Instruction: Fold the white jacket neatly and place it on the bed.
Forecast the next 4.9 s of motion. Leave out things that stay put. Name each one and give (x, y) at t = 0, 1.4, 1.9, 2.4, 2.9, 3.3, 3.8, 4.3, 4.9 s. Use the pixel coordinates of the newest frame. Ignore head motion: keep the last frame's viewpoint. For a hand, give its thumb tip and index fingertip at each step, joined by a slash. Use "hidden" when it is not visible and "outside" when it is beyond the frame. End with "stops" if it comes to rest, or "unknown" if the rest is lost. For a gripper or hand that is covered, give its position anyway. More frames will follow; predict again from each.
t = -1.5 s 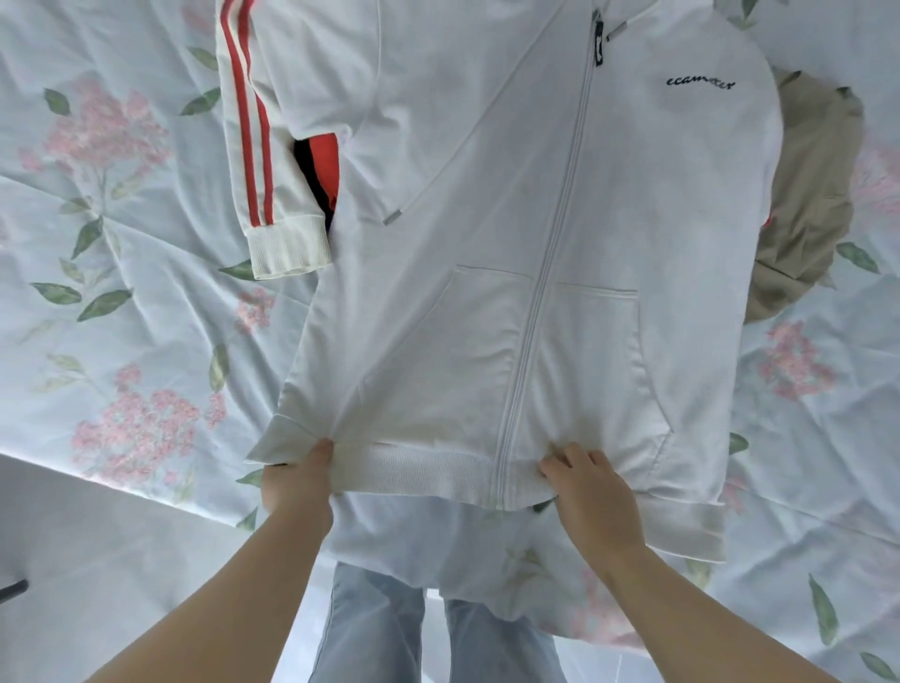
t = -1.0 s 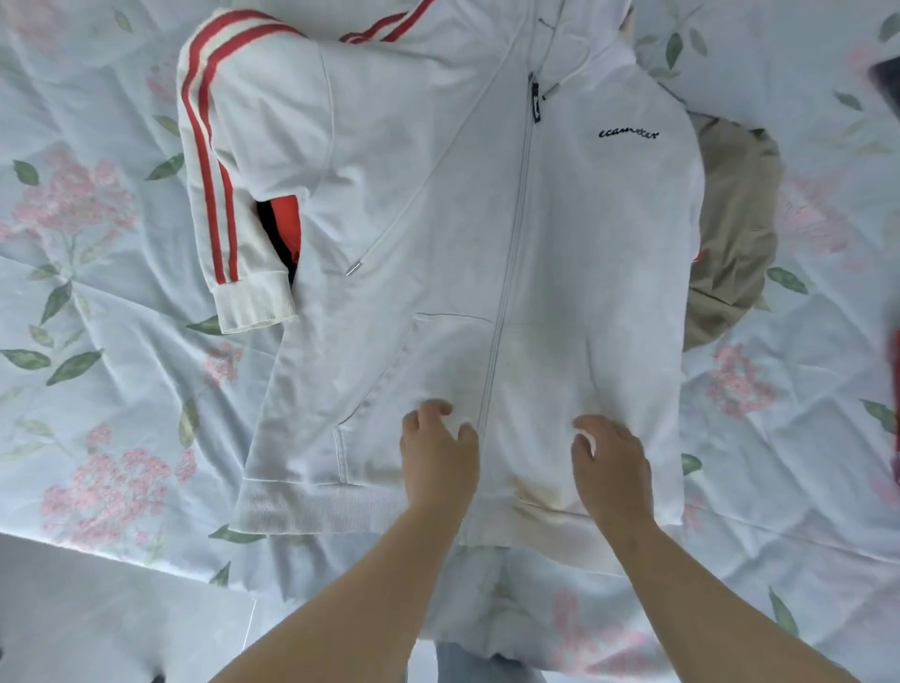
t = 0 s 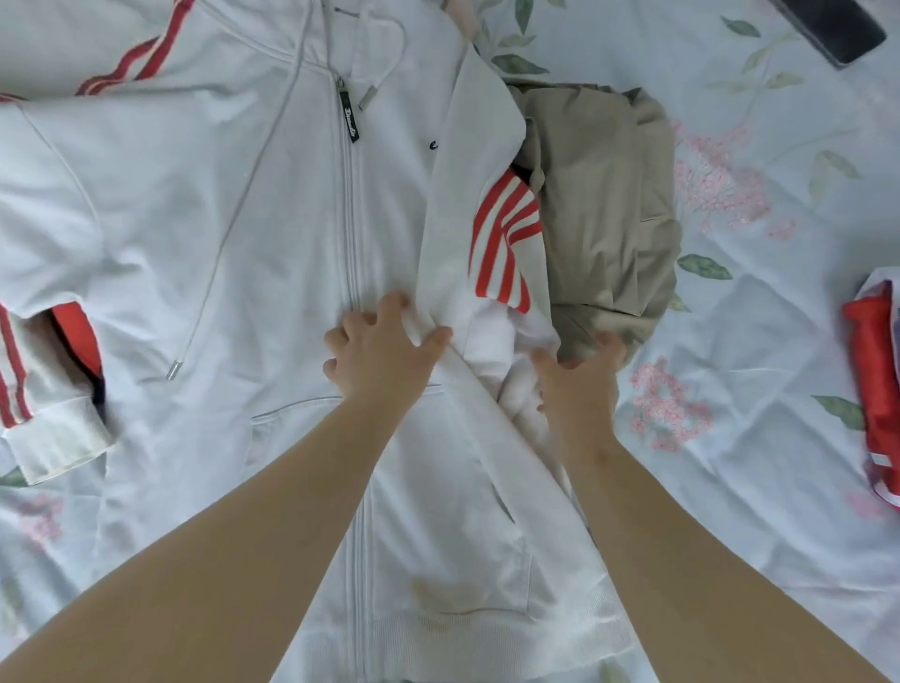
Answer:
white hooded jacket with red stripes: (337, 317) (377, 271) (388, 244) (402, 231) (421, 167) (409, 209) (374, 293) (381, 321) (357, 333)
left hand: (446, 324)/(400, 300) (561, 297)/(550, 251) (604, 264)/(576, 227) (607, 262)/(578, 232) (674, 147)/(667, 139) (663, 199)/(697, 128) (539, 366)/(518, 338) (509, 416)/(511, 362) (438, 493)/(454, 435)
right hand: (538, 347)/(586, 326) (720, 300)/(717, 308) (817, 186)/(811, 199) outside outside (868, 207)/outside (548, 436)/(549, 433) (583, 530)/(596, 543) (571, 536)/(611, 479)

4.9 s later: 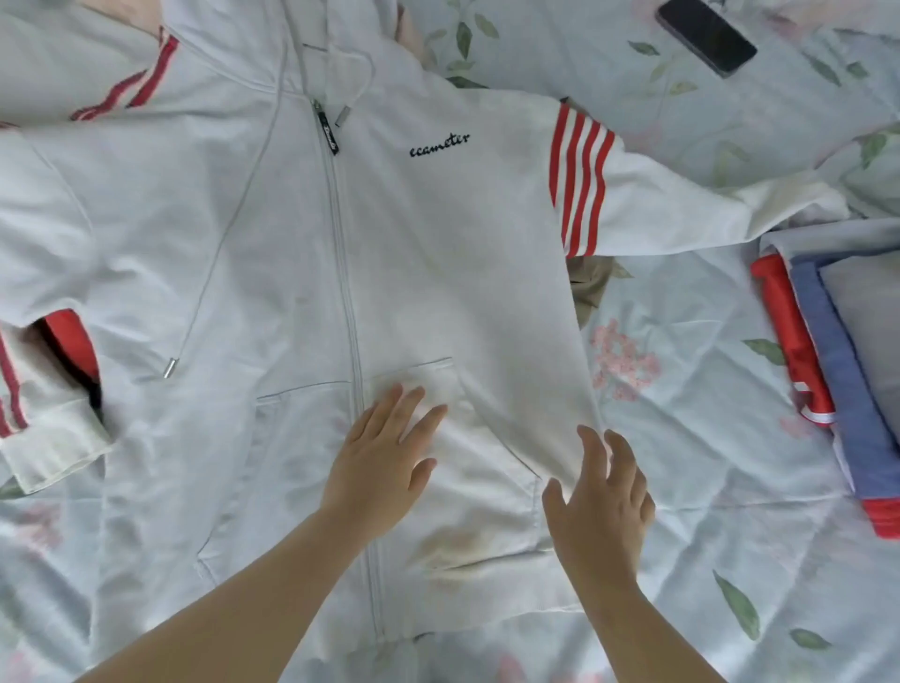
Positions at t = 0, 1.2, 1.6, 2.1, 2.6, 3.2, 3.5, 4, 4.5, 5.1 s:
white hooded jacket with red stripes: (345, 317) (205, 263) outside (129, 275) (328, 214) (345, 288) (357, 284) (378, 270) (357, 298) (360, 304)
left hand: (430, 456)/(440, 402) outside outside outside (388, 225)/(390, 218) (486, 237)/(448, 191) (455, 223)/(443, 197) (510, 198)/(487, 180) (254, 187)/(281, 203) (334, 168)/(338, 170)
right hand: (553, 480)/(582, 424) (236, 347)/(269, 284) (51, 290)/(92, 235) (213, 228)/(260, 190) (576, 281)/(568, 273) (637, 232)/(649, 246) (692, 208)/(678, 221) (754, 154)/(769, 137) (421, 279)/(417, 263) (539, 273)/(542, 216)

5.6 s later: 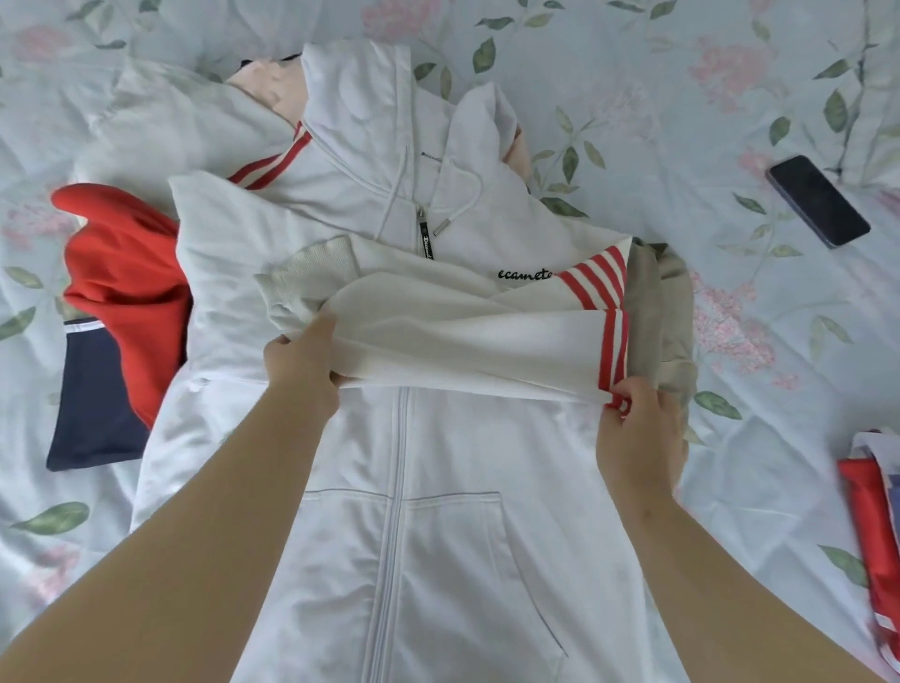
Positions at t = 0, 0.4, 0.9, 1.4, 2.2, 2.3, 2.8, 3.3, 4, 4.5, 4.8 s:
white hooded jacket with red stripes: (415, 394) (417, 389) (409, 390) (413, 387) (409, 388) (412, 385) (425, 371) (420, 386) (403, 385) (403, 415) (394, 397)
left hand: (334, 315)/(317, 322) (281, 258)/(317, 276) (239, 292)/(236, 292) (208, 308)/(199, 302) (239, 312)/(229, 263) (327, 292)/(313, 244) (380, 292)/(358, 249) (331, 273)/(355, 260) (134, 204)/(217, 212) (303, 307)/(275, 307) (260, 254)/(255, 214)
right hand: (618, 405)/(614, 392) (582, 319)/(567, 302) (618, 236)/(610, 237) (597, 323)/(584, 311) (543, 267)/(539, 226) (499, 285)/(494, 269) (475, 132)/(500, 138) (472, 266)/(444, 264) (417, 275)/(390, 285) (438, 311)/(486, 311) (488, 245)/(496, 211)

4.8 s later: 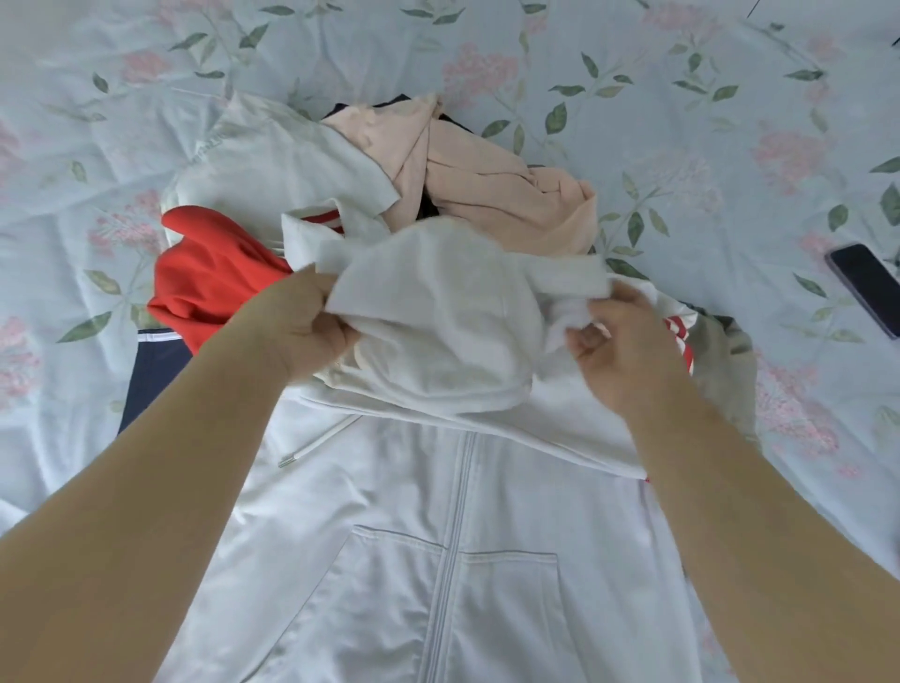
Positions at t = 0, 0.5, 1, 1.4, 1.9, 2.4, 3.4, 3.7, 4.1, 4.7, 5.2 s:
white hooded jacket with red stripes: (457, 444) (457, 474) (456, 477) (447, 505) (447, 505) (449, 497) (469, 619) outside outside (476, 622) (497, 613)
left hand: (361, 295)/(363, 258) (403, 378)/(382, 374) (407, 423)/(400, 401) (405, 550)/(368, 487) outside outside outside outside outside (348, 640)/(367, 581) (247, 606)/(238, 602)
right hand: (579, 308)/(594, 279) (525, 373)/(552, 407) (523, 435)/(529, 424) (523, 617)/(533, 574) outside outside outside outside outside outside/(587, 648) outside/(444, 642)

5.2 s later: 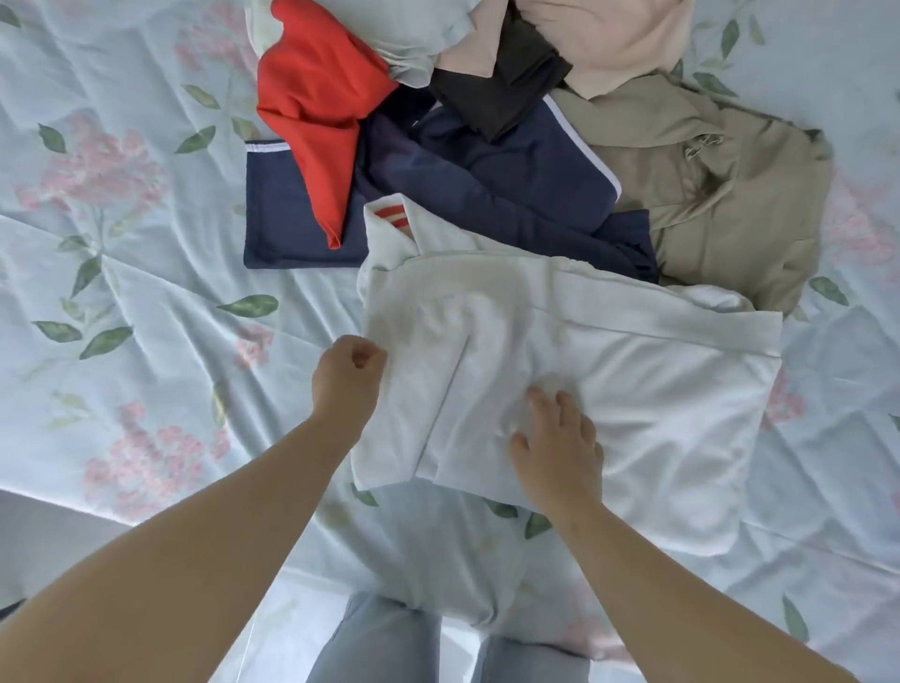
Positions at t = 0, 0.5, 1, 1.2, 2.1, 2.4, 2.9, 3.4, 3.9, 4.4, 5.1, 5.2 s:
white hooded jacket with red stripes: (562, 387) (528, 370) (539, 368) (532, 373) (529, 383) (518, 388) (521, 388) (523, 394) (558, 421) outside (623, 547) (629, 548)
left hand: (381, 349)/(374, 348) (292, 219)/(289, 221) (357, 419)/(347, 417) (305, 394)/(303, 385) (484, 310)/(493, 275) (535, 285)/(536, 260) (548, 330)/(556, 259) (533, 338)/(528, 299) (587, 351)/(591, 327) (825, 461)/(835, 372) (581, 508)/(555, 488) (585, 532)/(558, 496)
right hand: (520, 426)/(533, 382) (514, 431)/(534, 392) (510, 437)/(531, 398) (511, 436)/(532, 398) (615, 399)/(622, 381) (715, 379)/(744, 374) (692, 433)/(734, 435) (515, 458)/(534, 467) (645, 523)/(639, 493) outside (719, 595)/(717, 579) (733, 596)/(740, 586)

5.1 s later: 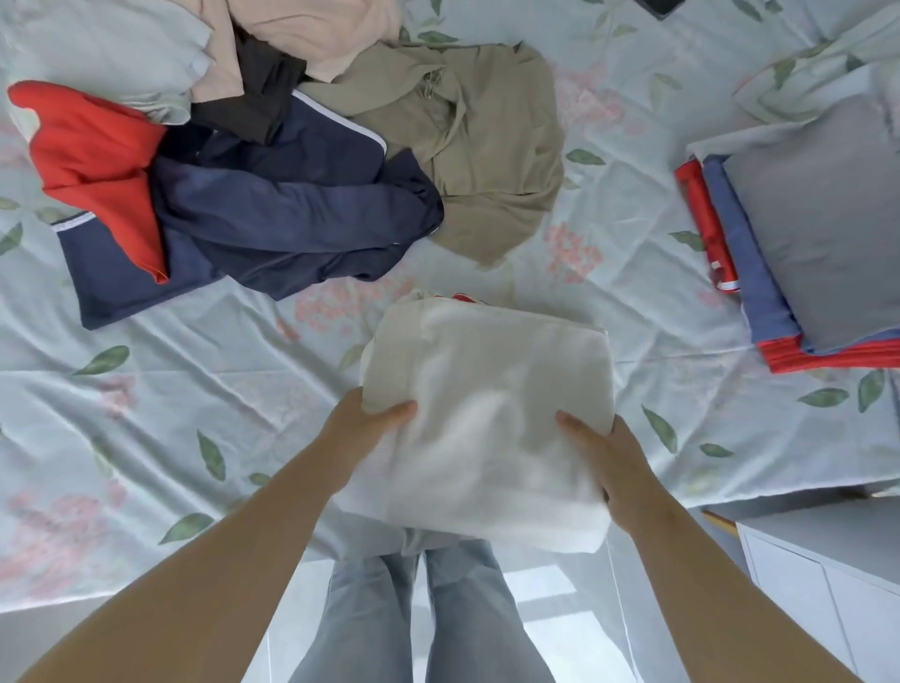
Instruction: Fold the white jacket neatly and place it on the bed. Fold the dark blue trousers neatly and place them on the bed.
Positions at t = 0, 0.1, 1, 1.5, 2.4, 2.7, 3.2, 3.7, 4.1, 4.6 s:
white hooded jacket with red stripes: (492, 423) (493, 419) (496, 398) (640, 252) (629, 246) stops
dark blue trousers with white stripes: (281, 211) (281, 211) (281, 211) (281, 211) (281, 211) (281, 211) (295, 202) (256, 201) (166, 95) hidden
left hand: (418, 395)/(399, 391) (419, 409)/(403, 396) (425, 365)/(425, 337) (570, 243)/(517, 219) (520, 295)/(499, 256) (350, 308)/(341, 272) (283, 269)/(268, 220) (207, 218)/(211, 228) outside unknown
right hand: (552, 415)/(561, 408) (564, 411)/(568, 401) (574, 397)/(580, 389) (740, 243)/(790, 220) (577, 278)/(583, 237) (424, 287)/(433, 246) (389, 242)/(392, 193) (353, 236)/(368, 239) outside unknown

